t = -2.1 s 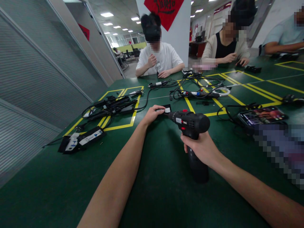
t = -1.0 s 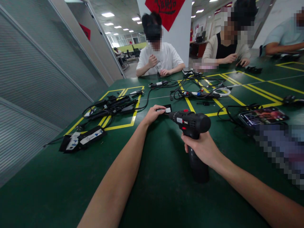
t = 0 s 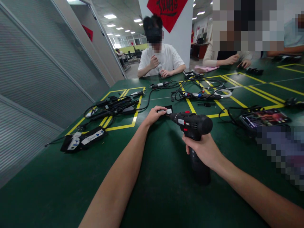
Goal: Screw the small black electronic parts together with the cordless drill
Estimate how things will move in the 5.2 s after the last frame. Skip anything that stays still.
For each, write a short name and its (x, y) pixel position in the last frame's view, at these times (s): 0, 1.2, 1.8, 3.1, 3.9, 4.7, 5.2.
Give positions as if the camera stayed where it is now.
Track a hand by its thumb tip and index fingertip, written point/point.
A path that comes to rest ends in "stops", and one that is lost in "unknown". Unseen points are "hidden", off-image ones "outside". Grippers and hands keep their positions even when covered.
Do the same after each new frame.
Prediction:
black cordless drill: (195, 134) (195, 134) (195, 134) (195, 134) (196, 140) (171, 161) (170, 165)
right hand: (184, 138)/(183, 139) (184, 138)/(184, 140) (184, 139)/(183, 141) (185, 139)/(184, 139) (186, 139)/(183, 138) (164, 169)/(168, 140) unknown

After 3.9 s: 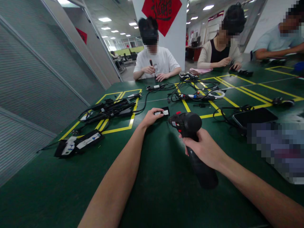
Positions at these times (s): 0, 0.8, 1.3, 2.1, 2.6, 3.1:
black cordless drill: (192, 139) (169, 161) (168, 165) stops
right hand: (182, 139)/(180, 137) (162, 169)/(166, 140) unknown

